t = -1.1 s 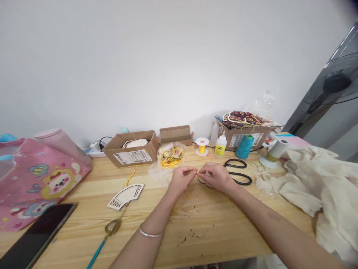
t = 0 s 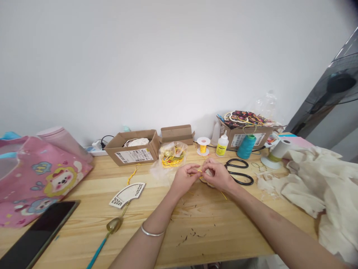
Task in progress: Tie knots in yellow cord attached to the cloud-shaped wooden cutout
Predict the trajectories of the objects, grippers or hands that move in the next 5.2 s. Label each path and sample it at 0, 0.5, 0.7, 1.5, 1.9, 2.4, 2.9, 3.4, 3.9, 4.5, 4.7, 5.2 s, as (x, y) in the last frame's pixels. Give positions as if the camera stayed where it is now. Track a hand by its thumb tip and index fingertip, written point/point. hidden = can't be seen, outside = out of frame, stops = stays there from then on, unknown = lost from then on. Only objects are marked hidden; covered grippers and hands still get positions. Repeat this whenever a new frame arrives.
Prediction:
cloud-shaped wooden cutout: (208, 178) (210, 178) (208, 177) (208, 179) (207, 180) (208, 180) (210, 177) (205, 179) (205, 180) (200, 177) stops
left hand: (202, 174)/(201, 167) (200, 173)/(198, 167) (197, 173)/(198, 167) (200, 173)/(199, 173) (200, 172)/(199, 174) (200, 172)/(199, 173) (199, 173)/(199, 173) (200, 173)/(200, 173) (201, 174)/(200, 173) (194, 166)/(194, 164) (195, 167)/(196, 165) (196, 167)/(198, 167)
right hand: (203, 173)/(202, 174) (215, 158)/(210, 169) (199, 177)/(200, 168) (204, 175)/(202, 175) (202, 172)/(201, 173) (203, 171)/(200, 169) (215, 165)/(208, 161) (203, 175)/(197, 172) (204, 171)/(200, 174) (200, 170)/(196, 172) (199, 168)/(196, 169) (199, 166)/(197, 165)

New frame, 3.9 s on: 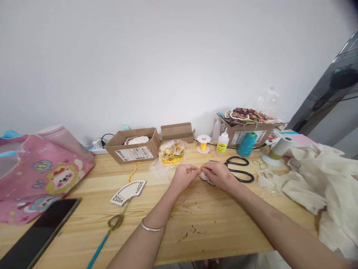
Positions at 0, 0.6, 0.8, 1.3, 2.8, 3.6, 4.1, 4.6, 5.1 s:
left hand: (201, 172)/(200, 171) (194, 164)/(194, 162) (195, 165)/(196, 163) (196, 165)/(198, 165) (200, 167)/(201, 167) (201, 169)/(201, 169) (199, 168)/(202, 170) (199, 168)/(202, 169) (198, 167)/(199, 166)
right hand: (204, 169)/(200, 172) (200, 167)/(196, 169) (199, 166)/(196, 166) (199, 163)/(197, 163) (202, 163)/(200, 165) (200, 167)/(198, 166) (201, 166)/(200, 168) stops

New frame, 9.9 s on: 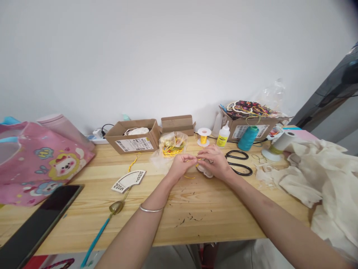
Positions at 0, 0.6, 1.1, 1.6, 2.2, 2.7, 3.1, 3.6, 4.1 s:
cloud-shaped wooden cutout: (205, 170) (205, 169) (205, 169) (206, 169) (203, 166) (206, 167) (206, 165) (201, 161) (202, 162)
left hand: (197, 160)/(199, 160) (198, 161)/(198, 160) (199, 161)/(199, 159) (198, 160)/(198, 159) (196, 158)/(197, 155) (199, 161)/(199, 159) (196, 157)/(196, 155) stops
right hand: (198, 162)/(196, 158) (202, 160)/(200, 162) (202, 159)/(200, 161) (204, 157)/(203, 160) (208, 151)/(208, 155) (218, 143)/(219, 149) (237, 139)/(228, 146) (197, 186)/(192, 187) (265, 190)/(257, 186)

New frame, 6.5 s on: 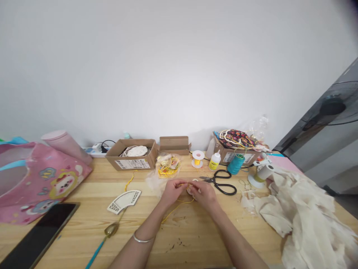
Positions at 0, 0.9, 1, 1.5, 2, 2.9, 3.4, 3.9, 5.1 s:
left hand: (188, 184)/(190, 184) (189, 184)/(190, 181) (189, 184)/(189, 182) (189, 183)/(190, 182) (189, 184)/(190, 183) (189, 182)/(190, 183) (187, 182)/(189, 181) (187, 183)/(186, 174) (186, 182)/(186, 174)
right hand: (192, 186)/(188, 184) (193, 180)/(191, 182) (193, 181)/(191, 183) (194, 181)/(194, 184) (195, 180)/(196, 186) (191, 183)/(188, 180) (190, 183)/(188, 183) (190, 183)/(188, 182) (188, 187)/(190, 180)

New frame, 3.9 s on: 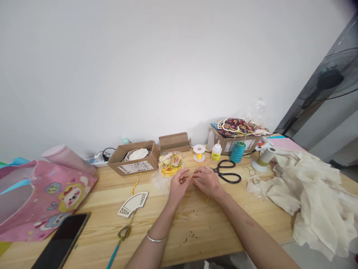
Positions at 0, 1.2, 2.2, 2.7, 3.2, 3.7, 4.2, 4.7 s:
left hand: (191, 178)/(189, 170) (190, 177)/(189, 170) (194, 179)/(195, 177) (195, 179)/(195, 179) (195, 179)/(195, 179) (195, 180)/(196, 179) (193, 176)/(195, 180) (192, 177)/(194, 177)
right hand: (194, 178)/(192, 178) (192, 182)/(194, 175) (196, 177)/(194, 178) (198, 172)/(197, 174) (202, 168)/(200, 170) (196, 175)/(195, 179) stops

